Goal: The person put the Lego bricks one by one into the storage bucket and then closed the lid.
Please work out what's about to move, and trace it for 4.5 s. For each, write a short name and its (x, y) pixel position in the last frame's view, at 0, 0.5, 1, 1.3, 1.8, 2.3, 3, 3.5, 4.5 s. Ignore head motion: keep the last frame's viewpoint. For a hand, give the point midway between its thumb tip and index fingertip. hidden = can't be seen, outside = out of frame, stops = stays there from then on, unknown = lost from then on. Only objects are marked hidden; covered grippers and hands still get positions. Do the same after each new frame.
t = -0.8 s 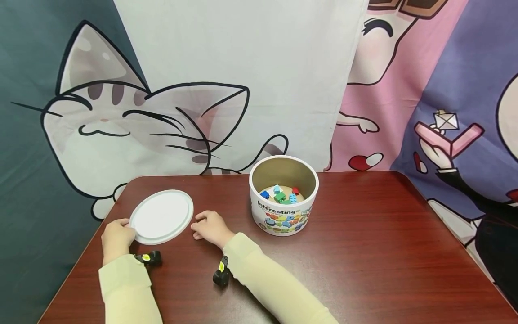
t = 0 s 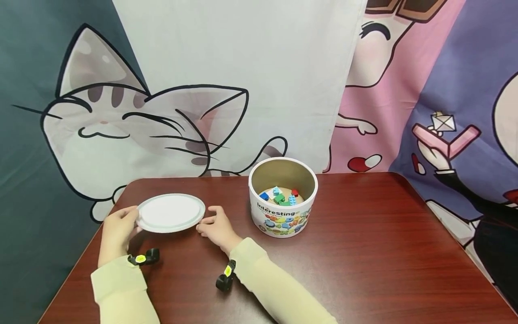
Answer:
white round bucket lid: (171, 212) (177, 205) (191, 187) (224, 174) (254, 179) (264, 170) (279, 179) stops
left hand: (133, 211) (140, 198) (154, 181) (185, 177) (214, 180) (227, 184) (246, 186) (250, 185) (262, 174)
right hand: (199, 219) (206, 214) (224, 204) (259, 181) (290, 172) (297, 173) (311, 176) (312, 182) (298, 173)

